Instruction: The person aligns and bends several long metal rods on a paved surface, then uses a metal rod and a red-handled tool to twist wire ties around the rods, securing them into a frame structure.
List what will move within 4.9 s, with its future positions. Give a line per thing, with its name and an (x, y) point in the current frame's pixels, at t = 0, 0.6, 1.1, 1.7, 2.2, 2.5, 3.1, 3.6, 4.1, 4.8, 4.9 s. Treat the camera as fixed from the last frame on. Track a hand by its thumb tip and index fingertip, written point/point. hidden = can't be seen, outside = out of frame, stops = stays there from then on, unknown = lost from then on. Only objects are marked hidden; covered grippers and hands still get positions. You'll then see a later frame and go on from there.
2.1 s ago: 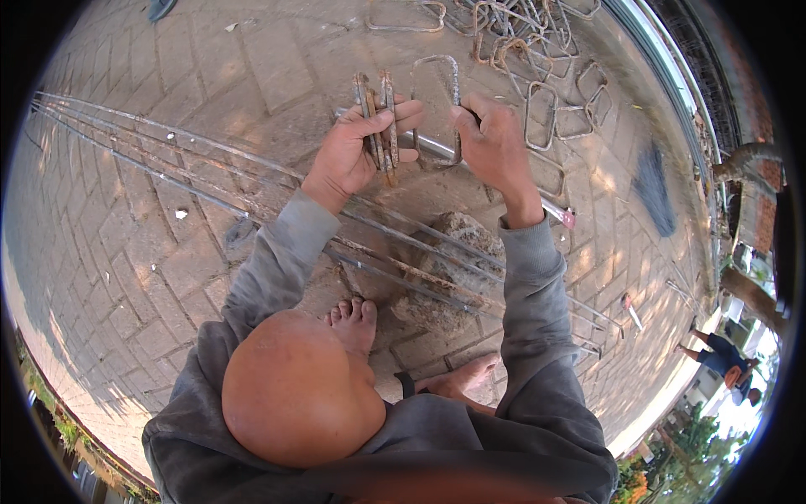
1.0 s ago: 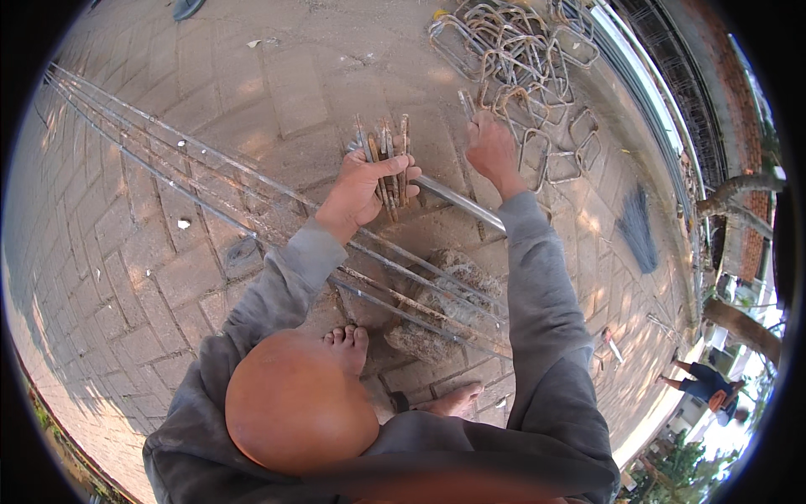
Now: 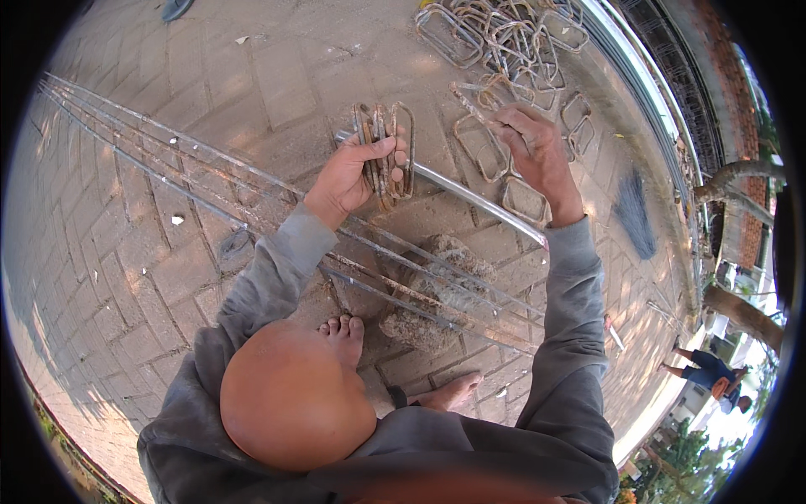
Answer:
rectangular rebar stirrup: (482, 146) (452, 132) stops
rectangular rebar stirrup: hidden (508, 64) (598, 76) (505, 134) (468, 134) (406, 146) hidden hidden hidden hidden hidden
rectangular rebar stirrup: hidden hidden hidden hidden hidden hidden hidden (480, 74) (463, 74) (526, 129) (528, 128)
left hand: (387, 140)/(398, 130) (383, 137)/(389, 127) (384, 145)/(391, 136) (385, 133)/(388, 123) (377, 135)/(388, 124) (388, 141)/(397, 131) (390, 145)/(393, 133) (362, 170)/(383, 148) (378, 170)/(393, 152) (385, 143)/(399, 127) (385, 145)/(400, 127)
right hand: (502, 130)/(496, 125) (498, 79)/(506, 65) (587, 71)/(593, 71) (521, 175)/(522, 167) (460, 185)/(464, 189) (420, 192)/(420, 182) (476, 65)/(500, 49) (475, 81)/(484, 73) (485, 75)/(491, 67) (531, 140)/(516, 152) (516, 149)/(513, 165)

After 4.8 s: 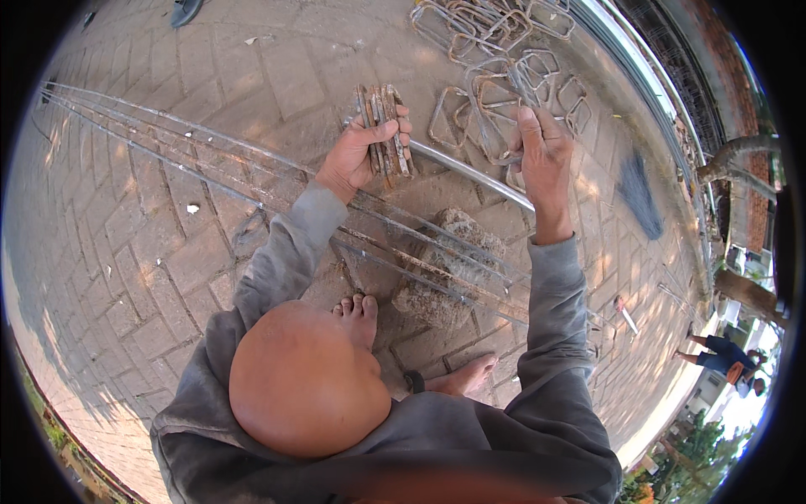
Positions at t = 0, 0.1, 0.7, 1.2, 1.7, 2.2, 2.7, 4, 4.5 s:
bundle of rectangular rebar stirrups: (383, 134) (384, 134) (374, 132) (380, 138) (386, 135) (461, 156) (504, 276) (509, 362) (516, 364)
bunch of long hooked metal rods: (277, 192) (277, 192) (277, 192) (277, 192) (277, 192) (277, 192) (277, 192) (277, 192) (406, 230)
rectangular rebar stirrup: hidden hidden (478, 54) (474, 53) (533, 109) (654, 315) (626, 363) (606, 353) (598, 342)
left hand: (390, 122)/(402, 109) (391, 124)/(403, 109) (390, 119)/(391, 112) (395, 130)/(397, 120) (398, 123)/(404, 111) (490, 159)/(496, 141) (529, 315)/(523, 282) (504, 379)/(516, 374) (533, 323)/(540, 295)
right hand: (523, 109)/(512, 123) (511, 119)/(510, 135) (478, 68)/(483, 62) (486, 48)/(488, 48) (540, 108)/(545, 129) (672, 301)/(667, 292) (629, 353)/(628, 350) (607, 349)/(605, 344) (600, 339)/(596, 337)

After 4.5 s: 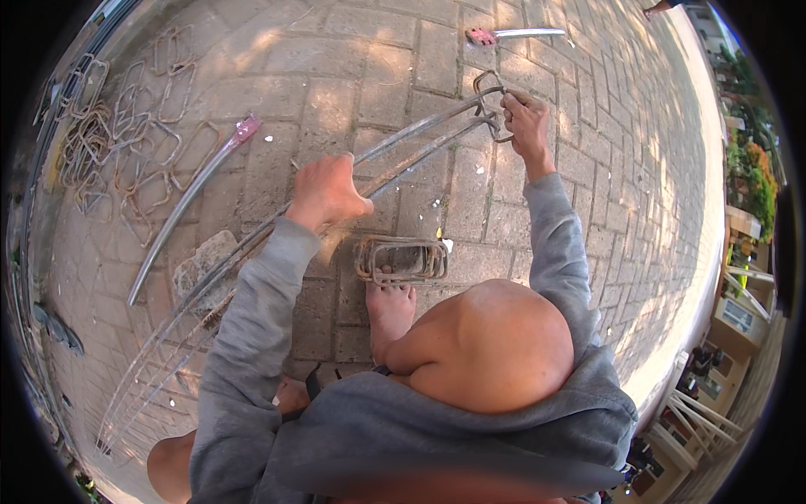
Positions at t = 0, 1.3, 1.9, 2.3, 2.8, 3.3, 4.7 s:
bundle of rectangular rebar stirrups: (402, 260) (402, 260) (391, 258) (441, 245) (552, 134) (524, 114) (486, 116)
bunch of long hooked metal rods: (233, 271) (227, 277) (215, 291) (228, 287) (232, 278) stops
rectangular rebar stirrup: (495, 106) (472, 116) (332, 183) stops
left hand: (362, 207)/(342, 174) (374, 189)/(377, 152) (328, 221)/(325, 202) (344, 237)/(341, 217) (383, 202)/(368, 150) (401, 165)/(399, 154) (417, 140)/(405, 151)
right hand: (506, 95)/(500, 98) (475, 110)/(474, 104) (414, 249)/(410, 234) (452, 238)/(455, 234) (552, 136)/(554, 141) (519, 117)/(528, 122) (503, 106)/(500, 117)

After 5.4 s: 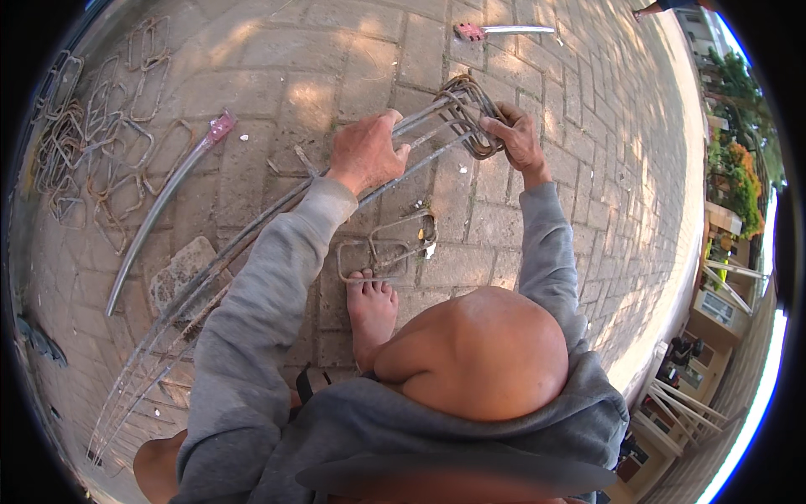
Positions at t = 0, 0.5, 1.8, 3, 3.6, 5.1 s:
bundle of rectangular rebar stirrups: (472, 116) (438, 135) (399, 176) (396, 187) (350, 180) (283, 207)
bunch of long hooked metal rods: (217, 277) (217, 276) (227, 268) (221, 274) (253, 258) (214, 288)
pair of rectangular rebar stirrups: (387, 248) (387, 248) (387, 248) (387, 248) (387, 248) (537, 117)
left hand: (403, 147)/(394, 120) (403, 142)/(392, 95) (411, 149)/(404, 133) (414, 176)/(397, 128) (334, 182)/(327, 135) (379, 185)/(389, 118)
right hand: (481, 119)/(481, 118) (447, 150)/(450, 131) (439, 157)/(454, 143) (473, 142)/(480, 141) (385, 202)/(387, 192) (535, 131)/(531, 132)

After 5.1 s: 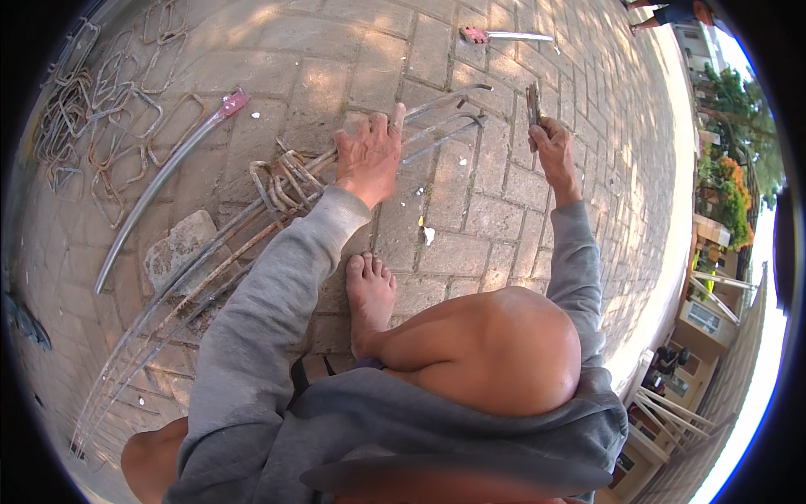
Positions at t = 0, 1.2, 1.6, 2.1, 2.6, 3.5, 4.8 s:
bunch of long hooked metal rods: (212, 265) (210, 266) (211, 264) (206, 264) (204, 268) (200, 281) (175, 326)
pair of rectangular rebar stirrups: (534, 116) (477, 110) (469, 116) (472, 113) (469, 116) (419, 149) hidden
left hand: (383, 171)/(398, 106) (378, 160)/(399, 114) (386, 162)/(417, 123) (386, 129)/(378, 136) (394, 132)/(383, 141) (401, 152)/(399, 148) (185, 138)/(184, 106)
right hand: (532, 129)/(528, 130) (494, 114)/(486, 107) (486, 122)/(476, 120) (485, 121)/(476, 109) (486, 117)/(475, 106) (414, 138)/(410, 142) (262, 170)/(230, 143)

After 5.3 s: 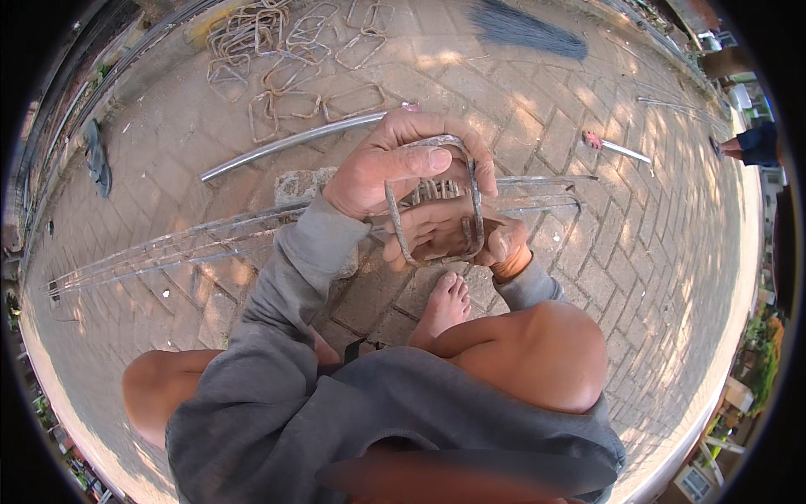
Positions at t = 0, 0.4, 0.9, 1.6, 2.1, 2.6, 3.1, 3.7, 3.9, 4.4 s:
rectangular rebar stirrup: (435, 202) (441, 215) (454, 217) (496, 176) (503, 179) (494, 188) (445, 129) (433, 125) (443, 129) (409, 116)
left hand: (446, 166)/(486, 162) (484, 210)/(495, 193) (498, 204)/(512, 167) (466, 212)/(453, 149) (500, 219)/(479, 148) (492, 230)/(472, 162) (453, 171)/(428, 124) (425, 152)/(418, 101) (436, 153)/(432, 75) (449, 111)/(411, 62)
right hand: (494, 246)/(390, 217) (461, 238)/(408, 197) (470, 224)/(417, 203) (543, 145)/(500, 121) (534, 161)/(500, 133) (511, 153)/(491, 143) (497, 122)/(490, 105) (444, 136)/(441, 89) (456, 168)/(442, 100) (419, 174)/(422, 105)

